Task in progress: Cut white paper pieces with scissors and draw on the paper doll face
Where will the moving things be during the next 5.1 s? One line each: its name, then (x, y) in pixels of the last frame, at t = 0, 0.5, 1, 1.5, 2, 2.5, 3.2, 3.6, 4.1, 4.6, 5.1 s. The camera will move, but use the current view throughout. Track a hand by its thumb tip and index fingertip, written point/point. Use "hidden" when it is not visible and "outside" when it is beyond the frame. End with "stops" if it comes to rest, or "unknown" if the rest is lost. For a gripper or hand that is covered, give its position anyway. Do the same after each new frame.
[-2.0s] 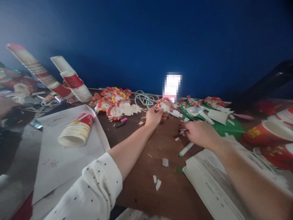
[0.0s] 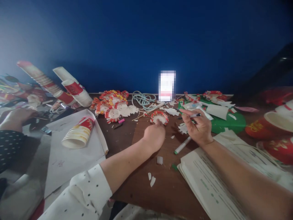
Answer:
paper doll head with red fringe: (159, 118) (159, 117) (159, 118) (159, 116) (164, 123) stops
black ballpoint pen: (195, 116) (187, 117) (184, 118) (186, 120) (189, 121) (185, 124) (182, 126) (181, 128) (183, 124) (197, 116) (204, 113)
left hand: (158, 133)/(161, 124) (159, 129)/(160, 120) (158, 129)/(160, 125) (158, 125)/(158, 127) (167, 133)/(165, 133) (164, 136)/(164, 127) (165, 137)/(165, 130) stops
right hand: (184, 115)/(180, 111) (182, 116)/(177, 113) (180, 118)/(176, 114) (179, 120)/(175, 114) (179, 122)/(175, 115) (176, 122)/(174, 118) (173, 123)/(171, 118) (170, 125)/(170, 122) (173, 122)/(173, 120) (186, 113)/(187, 110) (196, 109)/(195, 105)

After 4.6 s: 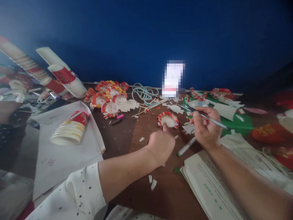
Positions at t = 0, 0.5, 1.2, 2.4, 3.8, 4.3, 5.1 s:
paper doll head with red fringe: (168, 120) (168, 120) (168, 120) (167, 120) (161, 111) (158, 109) (158, 109)
black ballpoint pen: (207, 117) (217, 115) (208, 118) (205, 118) (179, 104) (195, 118) (186, 124)
white paper doll body cutout: (176, 109) (176, 109) (176, 109) (176, 109) (173, 107) (176, 108) (169, 116)
left hand: (166, 139)/(167, 129) (166, 138)/(167, 130) (165, 138)/(167, 129) (168, 137)/(167, 131) (160, 120)/(160, 120) (170, 114)/(169, 113) (169, 114)/(166, 117)
right hand: (194, 113)/(195, 109) (208, 109)/(205, 104) (195, 112)/(199, 105) (192, 115)/(192, 108) (174, 108)/(173, 102) (178, 110)/(183, 107) (175, 116)/(179, 111)

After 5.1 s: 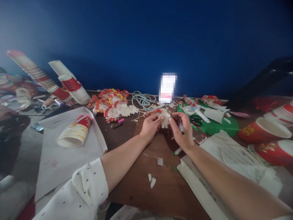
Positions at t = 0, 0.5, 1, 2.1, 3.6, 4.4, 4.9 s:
black ballpoint pen: (180, 125) (182, 128) (179, 126) (181, 125) (164, 131) stops
white marker with green end: (178, 151) (178, 151) (178, 151) (178, 151) (183, 146) (183, 130) (184, 116)
right hand: (170, 118)/(173, 114) (174, 120)/(171, 111) (170, 123)/(168, 116) (172, 121)/(169, 117) (193, 136)/(189, 136) unknown

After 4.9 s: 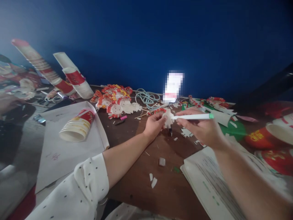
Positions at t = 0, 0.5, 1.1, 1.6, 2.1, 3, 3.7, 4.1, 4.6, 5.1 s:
white marker with green end: (193, 117) (190, 121) (184, 122) stops
right hand: (180, 120)/(177, 115) (178, 120)/(179, 112) (175, 120)/(175, 116) (175, 120)/(174, 116) stops

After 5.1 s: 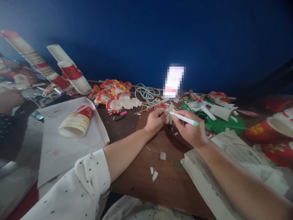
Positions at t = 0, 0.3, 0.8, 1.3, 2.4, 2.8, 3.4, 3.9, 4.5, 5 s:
white marker with green end: (184, 118) (184, 119) (184, 119) (184, 119) (191, 116) (196, 119) (192, 120) stops
right hand: (175, 116)/(174, 114) (175, 117)/(174, 114) (174, 117)/(174, 114) (175, 117)/(175, 114) (180, 111)/(181, 107) (185, 110)/(182, 103) (178, 114)/(180, 110) stops

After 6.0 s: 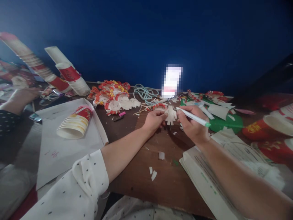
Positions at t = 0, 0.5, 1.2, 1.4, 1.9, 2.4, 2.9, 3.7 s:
white paper doll body cutout: (171, 116) (170, 124) (160, 132) (160, 130) stops
white marker with green end: (194, 117) (196, 117) (183, 121) (183, 123) (178, 129) (176, 128) stops
left hand: (168, 114)/(168, 116) (168, 120)/(167, 121) (153, 133)/(154, 135) (157, 144)/(159, 144) (159, 145)/(161, 143) (159, 145)/(161, 144) (159, 144)/(161, 143) (158, 144)/(160, 140)
right hand: (179, 112)/(180, 108) (181, 111)/(180, 108) (170, 119)/(169, 119) (169, 122)/(170, 122) (166, 127)/(166, 127) stops

